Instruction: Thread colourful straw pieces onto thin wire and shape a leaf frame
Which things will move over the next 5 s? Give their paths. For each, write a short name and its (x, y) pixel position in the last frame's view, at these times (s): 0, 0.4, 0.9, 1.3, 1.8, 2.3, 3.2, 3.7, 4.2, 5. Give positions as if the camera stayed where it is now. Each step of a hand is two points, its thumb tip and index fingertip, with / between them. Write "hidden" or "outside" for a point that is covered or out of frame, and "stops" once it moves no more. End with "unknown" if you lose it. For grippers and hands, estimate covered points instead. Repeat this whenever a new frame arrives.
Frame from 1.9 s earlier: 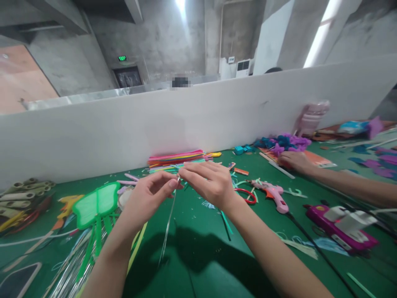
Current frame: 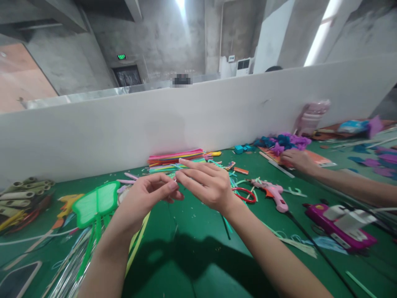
thin silver wire: (176, 181) (176, 181) (177, 180) (179, 179) (181, 178) (183, 178) (183, 178) (187, 172) (173, 165) (159, 154)
left hand: (179, 182)/(179, 189) (180, 185)/(174, 193) (182, 189)/(176, 196) (183, 189)/(177, 196) (184, 189)/(178, 196) (185, 192)/(180, 200) (184, 193)/(179, 200) (169, 183)/(167, 190) (160, 167)/(159, 170) (148, 163)/(151, 164)
right hand: (183, 177)/(176, 183) (181, 174)/(178, 175) (183, 168)/(183, 171) (184, 167)/(183, 169) (186, 165)/(185, 168) (187, 164)/(186, 167) (188, 164)/(187, 167) (205, 149)/(204, 153) (187, 160)/(187, 168) (169, 187)/(167, 186)

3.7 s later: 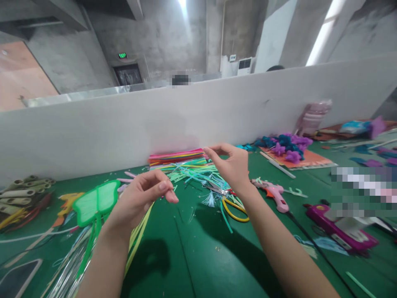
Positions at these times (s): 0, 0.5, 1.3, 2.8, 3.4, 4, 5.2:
thin silver wire: (188, 171) (174, 164) (159, 153) (158, 141) (159, 158) (155, 189) (183, 173)
left hand: (170, 182)/(168, 189) (161, 166)/(160, 168) (149, 161)/(152, 163) (160, 162)/(164, 162) (150, 159)/(155, 159) (140, 157)/(146, 158) (180, 176)/(185, 170)
right hand: (206, 148)/(205, 152) (188, 159)/(188, 167) (170, 186)/(167, 185) (177, 175)/(178, 178) (180, 167)/(180, 167) (160, 192)/(162, 189) (183, 168)/(180, 171)

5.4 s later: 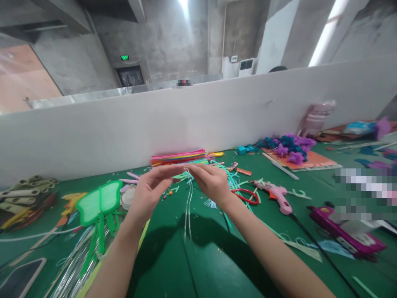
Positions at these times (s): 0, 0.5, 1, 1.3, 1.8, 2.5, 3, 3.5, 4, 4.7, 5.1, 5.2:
thin silver wire: (189, 192) (182, 190) (184, 191) (186, 187) (185, 187) (183, 183) (182, 181) (184, 183) (189, 171) (172, 166) (180, 179) (179, 183)
left hand: (177, 175)/(182, 168) (187, 182)/(186, 188) (189, 186)/(188, 191) (189, 189)/(187, 196) (186, 181)/(185, 189) (187, 184)/(185, 192) (182, 176)/(182, 187) (182, 179)/(180, 189) (171, 172)/(170, 180) (146, 160)/(149, 168) (168, 168)/(176, 172) (179, 176)/(182, 179)
right hand: (191, 170)/(184, 168) (186, 175)/(181, 173) (187, 171)/(183, 170) (187, 170)/(184, 171) (186, 175)/(180, 176) (184, 172)/(183, 171) (186, 174)/(179, 176) (184, 171)/(184, 172) (203, 155)/(200, 157) (190, 159)/(189, 164) (192, 159)/(190, 162) (186, 165)/(184, 167)

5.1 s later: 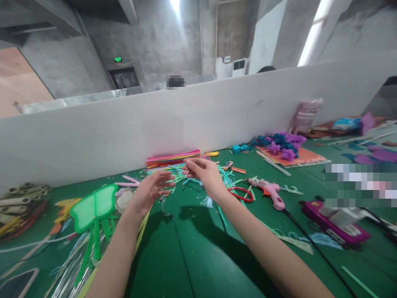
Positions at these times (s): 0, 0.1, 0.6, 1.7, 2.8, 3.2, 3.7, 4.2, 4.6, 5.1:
thin silver wire: (175, 180) (174, 184) (175, 193) (189, 215) (184, 213) (181, 215) (181, 214) (185, 213) stops
left hand: (162, 170)/(171, 174) (173, 177)/(177, 180) (185, 193)/(182, 192) (153, 234)/(153, 238) outside/(164, 230) outside/(166, 225) outside/(169, 225) (166, 245)/(167, 222) (163, 230)/(165, 223) (165, 232)/(169, 227)
right hand: (185, 161)/(184, 163) (180, 167)/(178, 169) (175, 177)/(173, 178) (188, 213)/(187, 207) (204, 281)/(187, 213) (204, 280)/(184, 213) (206, 284)/(184, 214) (209, 201)/(206, 189) (253, 179)/(262, 189) (267, 196)/(278, 205)

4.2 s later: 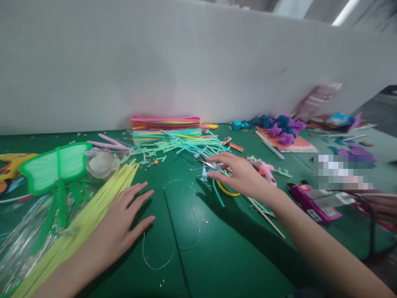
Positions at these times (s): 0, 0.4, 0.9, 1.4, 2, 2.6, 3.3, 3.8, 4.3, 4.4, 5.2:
thin silver wire: (175, 180) (175, 180) (175, 180) (175, 180) (175, 180) (175, 180) (175, 180) (168, 187) stops
pink hot glue gun: (265, 170) (265, 170) (264, 168) (236, 152) (187, 162) (186, 170) stops
left hand: (153, 216)/(154, 191) (149, 200)/(152, 193) (152, 203)/(156, 197) (146, 196)/(147, 188) (154, 205)/(154, 191) (153, 206)/(155, 193) (149, 199)/(152, 189) (146, 190)/(146, 194) stops
right hand: (209, 174)/(205, 161) (257, 156)/(264, 167) (260, 174)/(269, 184) (238, 164)/(239, 162) (181, 176)/(192, 171) (188, 178)/(193, 169) stops

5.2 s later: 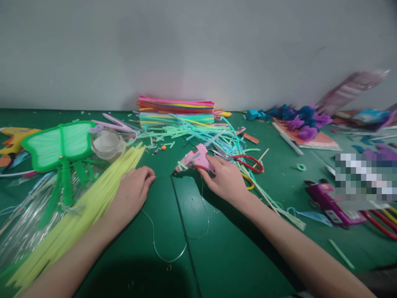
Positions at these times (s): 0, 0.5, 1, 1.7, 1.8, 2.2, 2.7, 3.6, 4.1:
pink hot glue gun: (197, 159) (198, 158) (196, 158) (197, 158) (198, 158) (198, 156) (198, 157) (274, 140) (278, 154)
right hand: (201, 168)/(203, 158) (202, 168)/(204, 157) (201, 167)/(203, 157) (203, 168)/(204, 157) (204, 168)/(205, 156) (199, 167)/(205, 154) (198, 168)/(204, 155) (270, 146)/(272, 154) (272, 156)/(286, 159)

